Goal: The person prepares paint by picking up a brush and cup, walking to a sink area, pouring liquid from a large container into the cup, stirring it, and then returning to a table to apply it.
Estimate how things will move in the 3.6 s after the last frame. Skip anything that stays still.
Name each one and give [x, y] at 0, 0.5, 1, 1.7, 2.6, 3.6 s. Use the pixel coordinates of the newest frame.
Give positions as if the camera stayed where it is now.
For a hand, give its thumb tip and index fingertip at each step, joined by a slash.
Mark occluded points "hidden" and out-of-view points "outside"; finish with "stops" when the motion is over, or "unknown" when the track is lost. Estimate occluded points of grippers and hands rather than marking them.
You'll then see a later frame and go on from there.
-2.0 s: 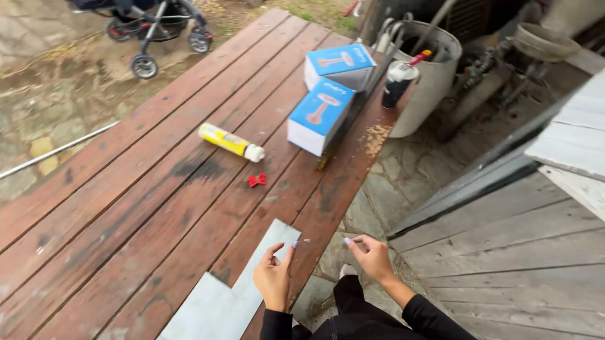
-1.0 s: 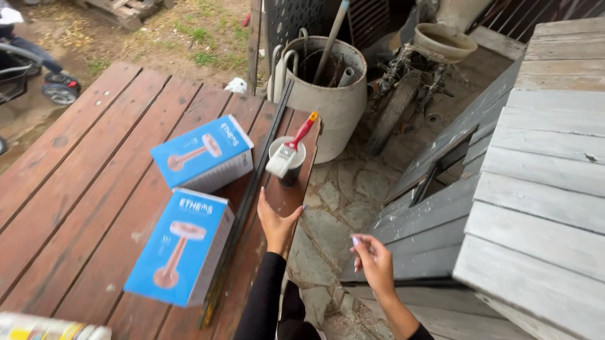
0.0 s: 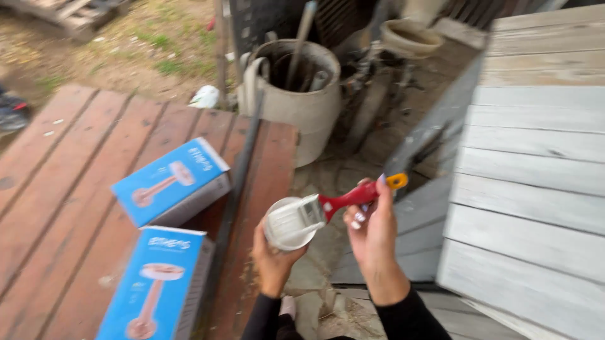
dark paper cup with white inside: [288, 226] outside outside outside outside outside
red-handled paintbrush: [333, 204] outside outside outside outside [371, 327]
left hand: [309, 242]/[273, 216] outside/[370, 313] outside outside outside outside
right hand: [382, 179]/[364, 186] outside outside unknown

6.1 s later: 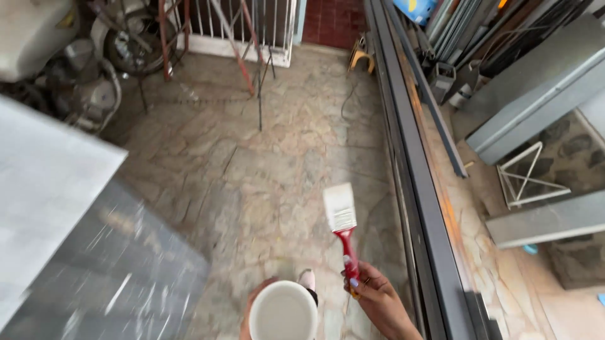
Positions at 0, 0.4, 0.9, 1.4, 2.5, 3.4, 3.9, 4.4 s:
dark paper cup with white inside: [283, 314] [375, 109] [386, 5] outside outside outside outside outside
red-handled paintbrush: [344, 234] [368, 111] [368, 19] outside outside outside outside outside
left hand: [320, 269]/[287, 260] [384, 116]/[370, 94] [388, 9]/[381, 0] outside outside outside outside outside
right hand: [353, 279]/[348, 260] [377, 137]/[373, 129] [381, 54]/[381, 55] outside outside outside outside outside

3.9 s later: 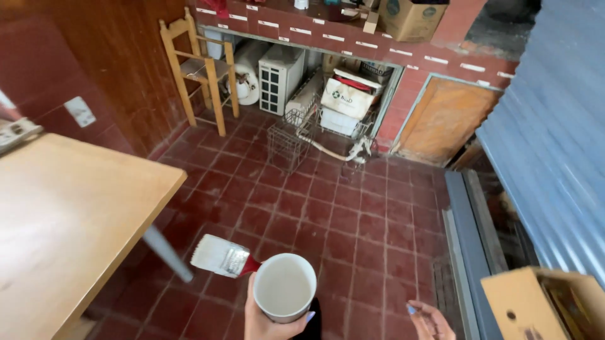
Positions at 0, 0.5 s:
dark paper cup with white inside: [285, 287] [239, 114]
red-handled paintbrush: [248, 263] [213, 106]
left hand: [310, 315]/[273, 267] [220, 108]/[225, 108]
right hand: [409, 307]/[409, 308] [301, 106]/[299, 105]

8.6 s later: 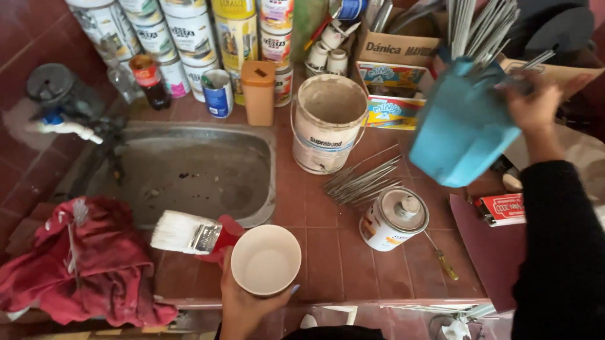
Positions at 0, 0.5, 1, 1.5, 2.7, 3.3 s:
dark paper cup with white inside: [266, 261] [289, 259] [302, 275] [313, 284] [311, 290] [310, 290]
red-handled paintbrush: [217, 238] [241, 233] [256, 241] [269, 248] [268, 254] [268, 254]
large blue plastic jug: [465, 125] [457, 179] [442, 282] [439, 290] [410, 292] [408, 291]
left hand: [294, 288]/[250, 246] [305, 292]/[263, 244] [314, 313]/[280, 251] [318, 325]/[290, 257] [315, 334]/[291, 263] [317, 335]/[290, 264]

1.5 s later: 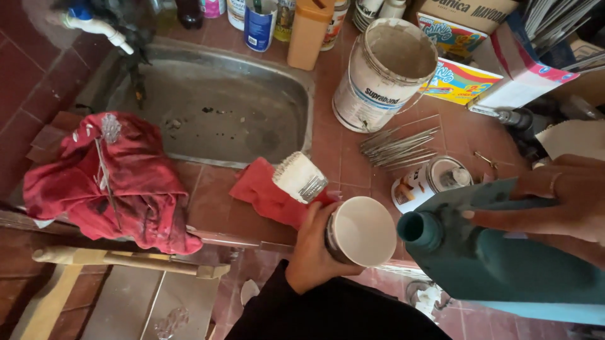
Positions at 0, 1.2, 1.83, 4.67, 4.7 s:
large blue plastic jug: [510, 253] [504, 248] [502, 246] [519, 105] [520, 106]
right hand: [518, 238]/[471, 212] [490, 237]/[444, 223] [491, 239]/[437, 220] [559, 89]/[588, 73] [553, 91]/[590, 71]

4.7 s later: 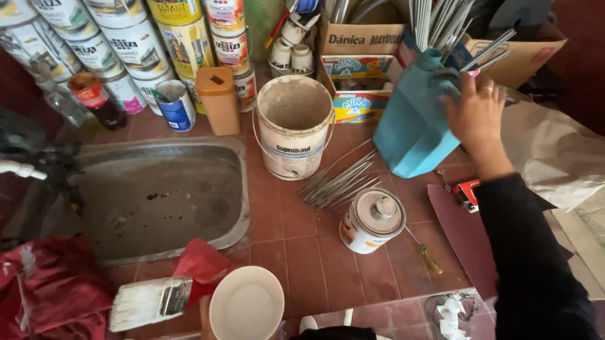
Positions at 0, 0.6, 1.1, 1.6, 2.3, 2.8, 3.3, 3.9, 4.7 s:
dark paper cup with white inside: hidden hidden [295, 274] [299, 264] [297, 264] [298, 266] [300, 263] stops
red-handled paintbrush: hidden hidden [248, 253] [258, 246] [256, 247] [257, 249] [258, 247] [254, 244] [254, 245]
large blue plastic jug: [421, 118] [421, 118] [421, 118] [421, 118] [421, 118] [421, 118] [421, 118] [421, 118] [402, 132]
small translucent jug cap: [385, 206] [410, 171] [435, 51] [430, 51] [426, 51] hidden hidden hidden hidden
right hand: [443, 98]/[465, 74] [391, 194]/[387, 162] [442, 54]/[429, 39] [432, 54]/[427, 43] [426, 47]/[429, 37] [423, 50]/[441, 50] [424, 46]/[447, 54] [427, 37]/[446, 50] [384, 94]/[380, 73]

